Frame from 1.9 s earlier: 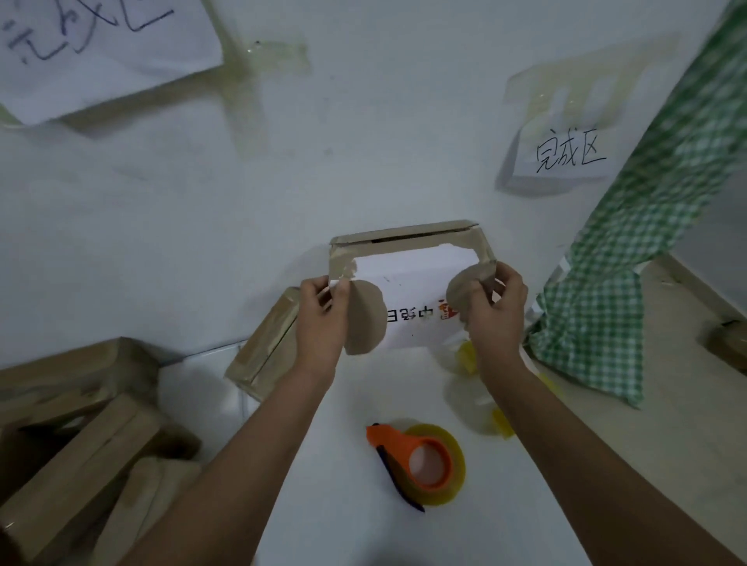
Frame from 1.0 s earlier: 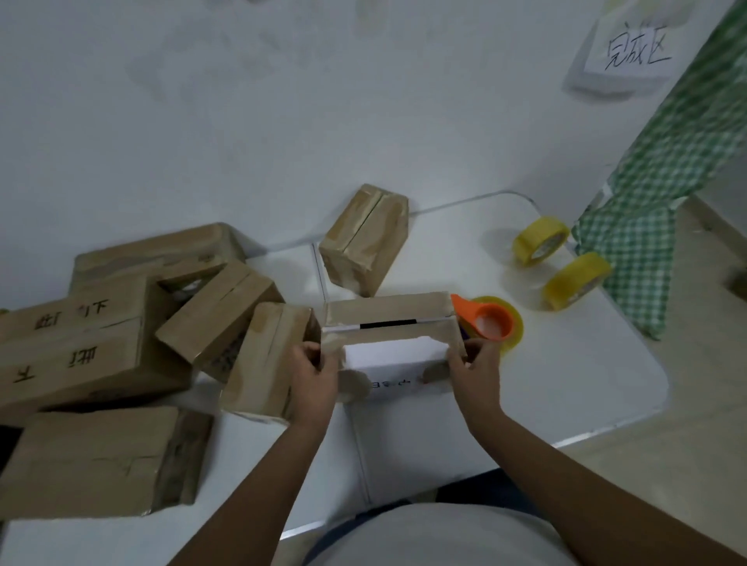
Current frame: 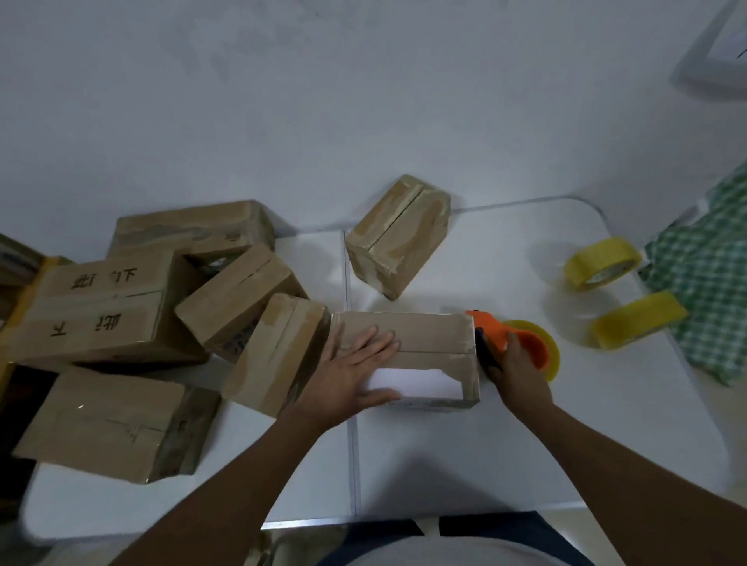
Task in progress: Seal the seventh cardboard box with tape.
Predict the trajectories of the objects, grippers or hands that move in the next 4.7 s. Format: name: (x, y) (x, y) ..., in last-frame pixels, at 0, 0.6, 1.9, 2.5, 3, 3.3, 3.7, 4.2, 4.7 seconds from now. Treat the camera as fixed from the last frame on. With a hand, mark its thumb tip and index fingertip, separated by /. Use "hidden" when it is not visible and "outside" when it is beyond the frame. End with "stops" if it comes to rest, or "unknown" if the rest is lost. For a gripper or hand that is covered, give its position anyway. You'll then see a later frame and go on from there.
cardboard box with white label: (406, 358) (448, 345) (452, 351) stops
orange and blue tape dispenser: (514, 347) (526, 288) (487, 310) (503, 325) (492, 320) (476, 320) (470, 316) stops
left hand: (398, 389)/(396, 338) (443, 369)/(445, 321) (415, 284)/(432, 284) (360, 281)/(369, 286) (358, 298)/(365, 300) (361, 309)/(365, 312) (375, 316)/(379, 318) (370, 337)/(382, 331) (421, 326)/(414, 278)
right hand: (490, 365)/(507, 335) (557, 273)/(542, 295) (490, 263)/(502, 296) (491, 281)/(512, 310) (480, 279)/(498, 296) (466, 279)/(489, 296) stops

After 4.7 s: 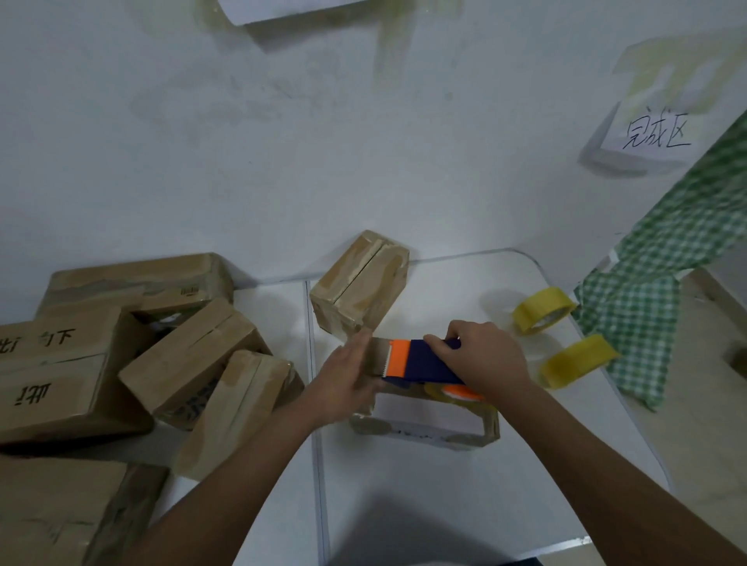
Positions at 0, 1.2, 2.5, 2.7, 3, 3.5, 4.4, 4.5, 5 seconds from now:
cardboard box with white label: (423, 403) (421, 390) (370, 391) (370, 392) (372, 391) (372, 394) (363, 369) stops
orange and blue tape dispenser: (434, 369) (524, 397) (468, 407) (469, 409) (513, 425) (503, 427) (481, 432) (487, 434) (505, 440)
left hand: (391, 379)/(382, 331) (401, 421)/(396, 339) (419, 441)/(416, 355) (421, 442)/(419, 355) (420, 442)/(417, 355) (448, 418)/(426, 361) (432, 388)/(408, 349) (429, 387)/(407, 349) (426, 387)/(408, 348)
right hand: (428, 330)/(450, 345) (511, 369)/(524, 380) (458, 375)/(459, 388) (461, 379)/(461, 391) (505, 394)/(504, 411) (500, 404)/(495, 408) (490, 411)/(480, 411) (496, 412)/(486, 412) (514, 420)/(504, 419)

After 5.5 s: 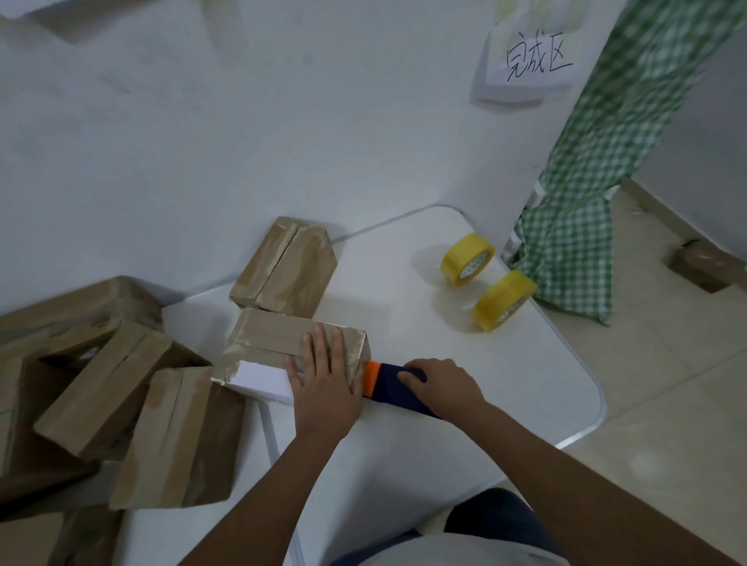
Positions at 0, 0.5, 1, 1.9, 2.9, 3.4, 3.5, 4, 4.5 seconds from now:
cardboard box with white label: (293, 357) (296, 355) (298, 373) (284, 388) (328, 363) (334, 365) (335, 371) stops
orange and blue tape dispenser: (403, 387) (445, 374) (437, 369) (437, 369) (436, 367) (436, 341) (433, 337) (417, 355) (413, 359)
small taped brown cardboard box: (285, 267) (285, 266) (295, 271) (289, 267) (309, 254) stops
left hand: (360, 368)/(332, 335) (359, 377)/(337, 337) (348, 435)/(330, 368) (304, 462)/(302, 390) (336, 424)/(318, 370) (336, 403)/(325, 366) (331, 377)/(328, 355) (349, 329)/(364, 337) (347, 342)/(359, 342)
right hand: (401, 370)/(402, 368) (438, 355)/(447, 359) (408, 405)/(384, 415) (351, 383)/(341, 387) (421, 392)/(430, 377) (457, 335)/(447, 341) (455, 321)/(450, 339) (420, 320)/(441, 341) (414, 318)/(425, 332)

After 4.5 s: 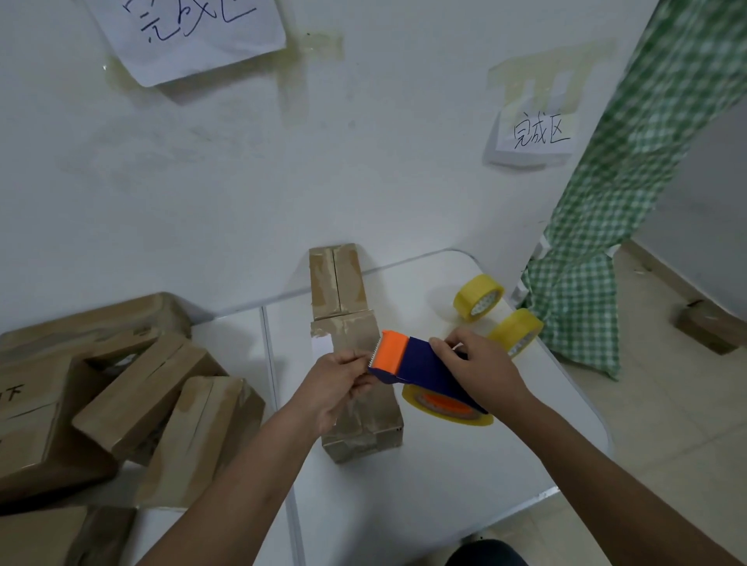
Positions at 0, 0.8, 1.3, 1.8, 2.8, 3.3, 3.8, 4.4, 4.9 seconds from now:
orange and blue tape dispenser: (430, 376) (424, 384) (459, 412) (464, 412) (460, 416) (459, 415) (459, 415) (464, 413) (472, 410)
left hand: (371, 355)/(382, 356) (356, 355)/(362, 371) (283, 415)/(289, 430) (300, 438)/(304, 445) (325, 433)/(311, 446) (320, 433)/(290, 450) (364, 446)/(368, 433) (407, 398)/(408, 368) (402, 400)/(405, 371)
right hand: (433, 335)/(441, 350) (414, 345)/(431, 360) (432, 382)/(454, 390) (439, 385)/(463, 396) (438, 393)/(462, 399) (436, 391)/(458, 397) (436, 392)/(458, 399) (443, 392)/(463, 399) (458, 389)/(481, 397)

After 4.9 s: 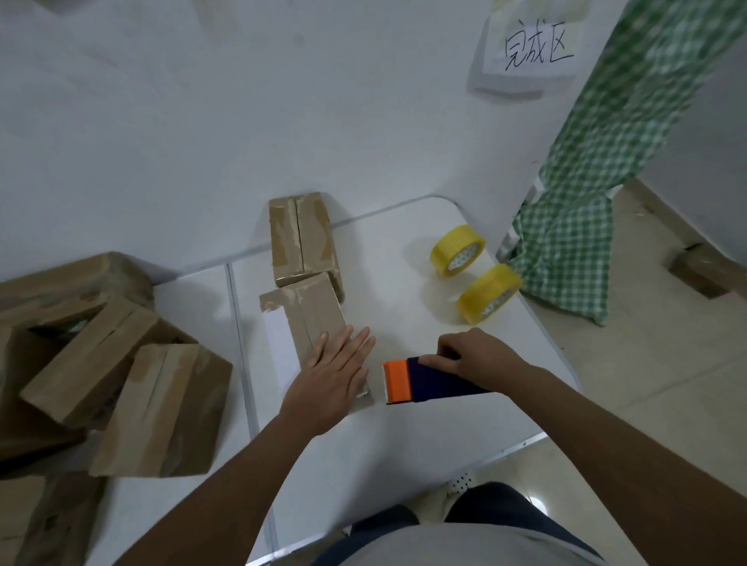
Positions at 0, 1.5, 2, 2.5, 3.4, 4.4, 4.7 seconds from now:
orange and blue tape dispenser: (434, 378) (450, 351) (444, 358) stops
left hand: (362, 368)/(368, 336) (364, 369)/(369, 339) (364, 367)/(369, 339) (362, 368)/(368, 343) (347, 412)/(346, 360) (356, 399)/(349, 359) (355, 396)/(348, 359)
right hand: (422, 356)/(447, 362) (447, 338)/(465, 337) (403, 387)/(385, 350) (385, 382)/(386, 383) (393, 381)/(389, 381) (374, 363)/(373, 371) (372, 366)/(367, 375)

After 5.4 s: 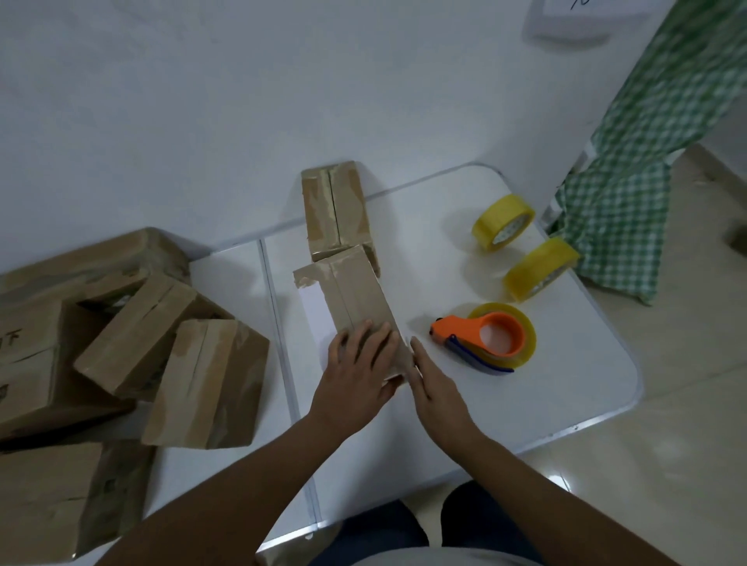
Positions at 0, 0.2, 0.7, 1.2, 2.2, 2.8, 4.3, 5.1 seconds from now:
cardboard box with white label: (350, 317) (350, 319) (351, 323) (347, 325) (352, 326) (351, 326) (327, 364) (323, 339)
left hand: (398, 376)/(389, 336) (394, 378)/(388, 335) (386, 352)/(391, 333) (300, 388)/(326, 391) (318, 380)/(318, 377) (329, 406)/(326, 404) (324, 398)/(347, 331) (351, 411)/(340, 352)
right hand: (408, 368)/(408, 339) (407, 362)/(401, 336) (407, 355)/(405, 341) (338, 400)/(335, 341) (332, 397)/(341, 345) (330, 400)/(335, 342) (408, 325)/(410, 300) (391, 352)/(383, 342)

